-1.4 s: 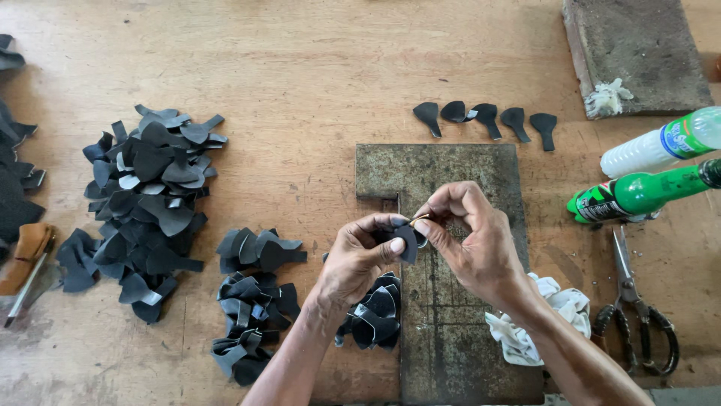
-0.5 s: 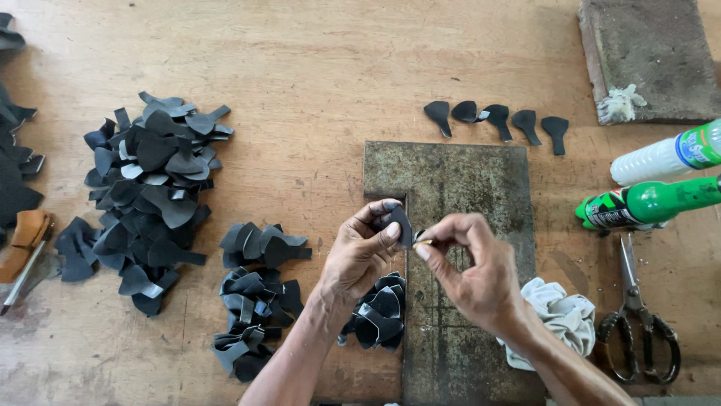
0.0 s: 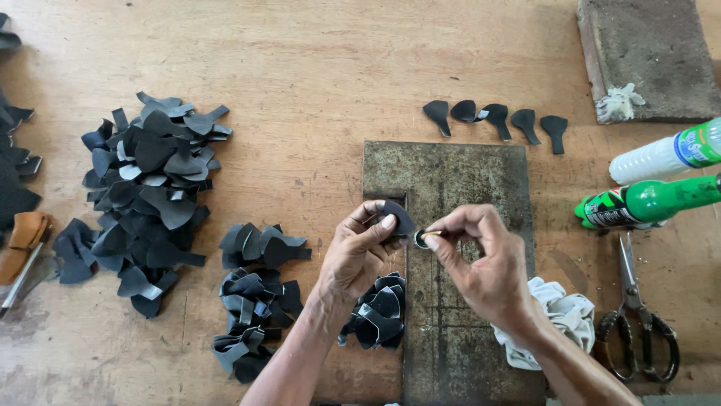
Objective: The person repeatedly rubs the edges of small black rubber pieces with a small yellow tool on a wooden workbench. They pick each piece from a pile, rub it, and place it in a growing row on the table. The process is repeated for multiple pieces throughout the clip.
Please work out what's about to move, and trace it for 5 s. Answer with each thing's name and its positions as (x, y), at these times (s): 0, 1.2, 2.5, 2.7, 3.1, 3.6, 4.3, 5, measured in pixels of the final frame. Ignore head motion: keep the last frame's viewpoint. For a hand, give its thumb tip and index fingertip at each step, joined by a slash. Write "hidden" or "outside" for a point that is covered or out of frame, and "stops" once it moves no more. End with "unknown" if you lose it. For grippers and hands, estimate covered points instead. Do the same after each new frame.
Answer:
small yellow tool: (431, 233) (425, 213) (426, 222) (423, 219) (423, 238) (430, 229) (433, 228) (434, 222)
black rubber piece: (397, 218) (403, 227) (393, 214) (399, 215) (398, 211) (404, 203) (399, 125) (404, 116)
left hand: (388, 221)/(386, 211) (397, 224)/(402, 213) (388, 223)/(378, 208) (393, 231)/(392, 210) (397, 235)/(392, 200) (404, 236)/(397, 199) (398, 139)/(391, 112) (403, 139)/(406, 123)
right hand: (431, 239)/(448, 225) (425, 221)/(446, 205) (424, 229)/(444, 214) (423, 226)/(443, 212) (422, 244)/(439, 230) (432, 237)/(451, 223) (432, 232)/(448, 223) (434, 227)/(451, 214)

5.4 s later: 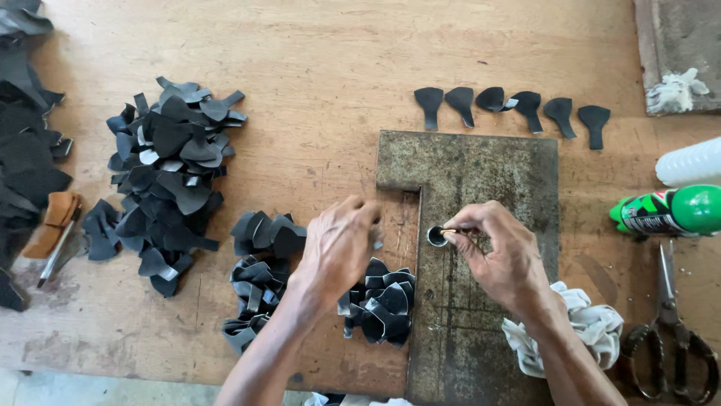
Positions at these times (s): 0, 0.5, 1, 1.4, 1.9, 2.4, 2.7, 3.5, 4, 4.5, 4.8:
small yellow tool: (449, 230) (440, 231) (450, 225) (456, 216) (452, 216) (441, 230) (442, 236) (436, 231) (451, 222) (445, 216) (440, 222)
black rubber piece: hidden (359, 242) (397, 242) (420, 241) (430, 242) (422, 239) (418, 241) (412, 227) stops
left hand: (376, 223)/(374, 213) (367, 245)/(355, 239) (393, 241)/(398, 218) (410, 244)/(417, 214) (417, 246)/(422, 217) (411, 243)/(417, 213) (408, 245)/(415, 213) (408, 240)/(411, 201) (407, 221)/(404, 206) (410, 231)/(409, 218) (409, 226)/(409, 212)
right hand: (448, 235)/(454, 219) (441, 234)/(439, 215) (447, 232)/(459, 214) (453, 222)/(478, 200) (449, 223)/(473, 200) (437, 238)/(457, 218) (440, 243)/(462, 219) (435, 238)/(459, 219) (448, 230)/(471, 212) (441, 224)/(462, 205) (438, 231)/(459, 212)

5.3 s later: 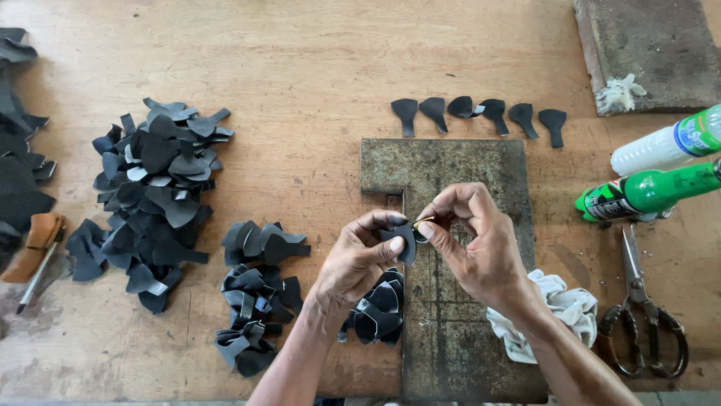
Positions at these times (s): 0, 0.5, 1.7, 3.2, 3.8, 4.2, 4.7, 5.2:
small yellow tool: (425, 219) (418, 245) (436, 216) (428, 216) (421, 227) (423, 226) (430, 243) (441, 233)
black rubber piece: (403, 241) (396, 229) (401, 227) (406, 223) (403, 221) (402, 219) (402, 205) (376, 116)
left hand: (396, 241)/(398, 222) (391, 227)/(389, 215) (399, 225)/(397, 212) (400, 231)/(402, 209) (399, 240)/(399, 207) (399, 243)/(396, 205) (399, 226)/(392, 195) (380, 129)/(376, 104)
right hand: (424, 227)/(440, 207) (416, 254)/(432, 233) (433, 220)/(454, 202) (426, 222)/(448, 205) (420, 234)/(441, 213) (424, 233)/(444, 213) (430, 250)/(449, 230) (440, 239)/(459, 223)

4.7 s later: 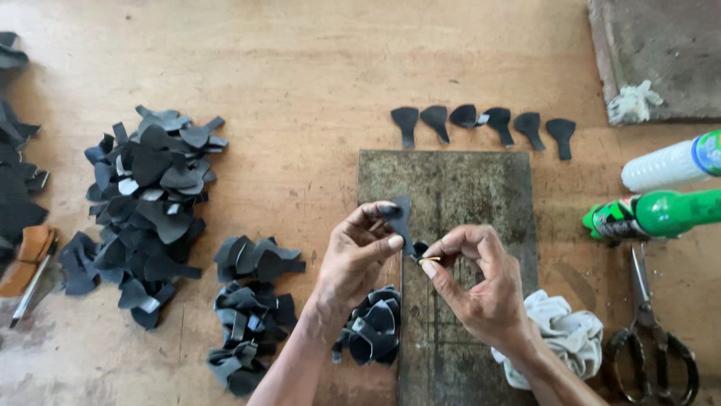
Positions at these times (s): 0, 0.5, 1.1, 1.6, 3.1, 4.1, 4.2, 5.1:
small yellow tool: (429, 258) (441, 245) (443, 235) (452, 240) (434, 241) (440, 226) (437, 223) (425, 224)
black rubber piece: (400, 219) (377, 122) stops
small pile of white-edged black rubber pieces: (373, 327) (373, 327) (373, 327) (384, 315) (370, 276) (379, 293) stops
left hand: (398, 238)/(391, 206) (381, 135)/(377, 109) (418, 180)/(415, 184) (393, 359)/(401, 282) (372, 289)/(402, 268) (386, 247)/(387, 225) (389, 250)/(391, 224) (398, 263)/(398, 223)
right hand: (429, 265)/(448, 245) (440, 252)/(460, 236) (441, 239)/(460, 225) (449, 246)/(465, 231) (434, 246)/(432, 230) (437, 234)/(455, 213) (434, 230)/(455, 207) (421, 231)/(444, 211)

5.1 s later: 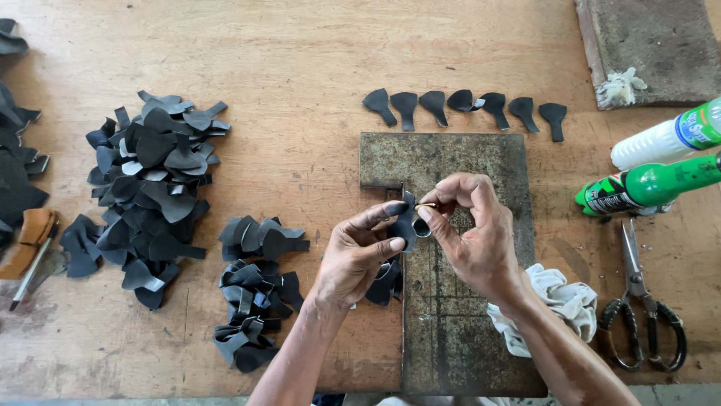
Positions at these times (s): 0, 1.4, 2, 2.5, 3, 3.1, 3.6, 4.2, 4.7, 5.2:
small yellow tool: (426, 204) (411, 237) (420, 222) (422, 216) (416, 211) (414, 212) (415, 225) (415, 220) (415, 237) (427, 206)
black rubber piece: (403, 223) (387, 214) (386, 211) (384, 223) (400, 235) (402, 236) (394, 230) (403, 246) (383, 222) (390, 218)
left hand: (399, 245)/(398, 207) (385, 230)/(381, 197) (387, 230)/(377, 195) (388, 218)/(387, 206) (396, 227)/(377, 204) (397, 228)/(378, 205) (387, 222)/(370, 202) (399, 237)/(384, 207) (375, 219)/(362, 209) (389, 228)/(387, 203)
right hand: (422, 211)/(444, 191) (409, 241)/(428, 218) (417, 226)/(441, 209) (422, 222)/(445, 203) (414, 215)/(435, 192) (412, 217)/(431, 195) (413, 234)/(432, 212) (413, 226)/(434, 203) (413, 244)/(431, 219) (425, 212)/(448, 191)

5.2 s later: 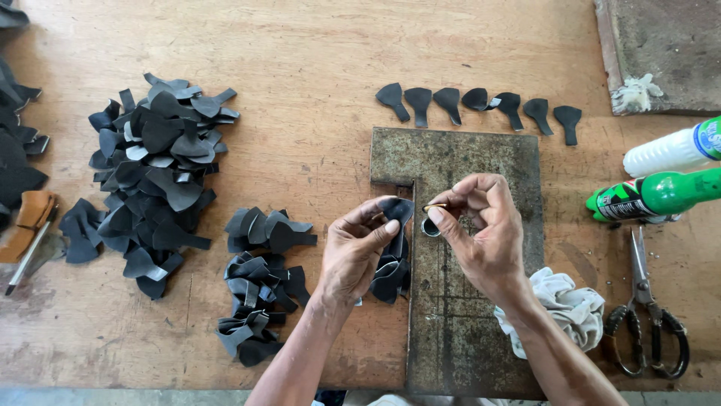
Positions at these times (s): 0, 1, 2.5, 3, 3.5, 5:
small yellow tool: (436, 205) (421, 219) (418, 228) (450, 230) (448, 234) (438, 227)
black rubber piece: (397, 215) (395, 214) (398, 217) (390, 201) (360, 117) (368, 104)
left hand: (395, 225)/(394, 200) (396, 227)/(388, 199) (396, 234)/(389, 199) (392, 219)/(382, 194) (362, 130)/(355, 112) (384, 261)/(376, 250)
right hand: (434, 211)/(458, 191) (418, 224)/(438, 209) (420, 235)/(442, 218) (448, 236)/(468, 218) (446, 241)/(464, 226) (439, 230)/(440, 217)

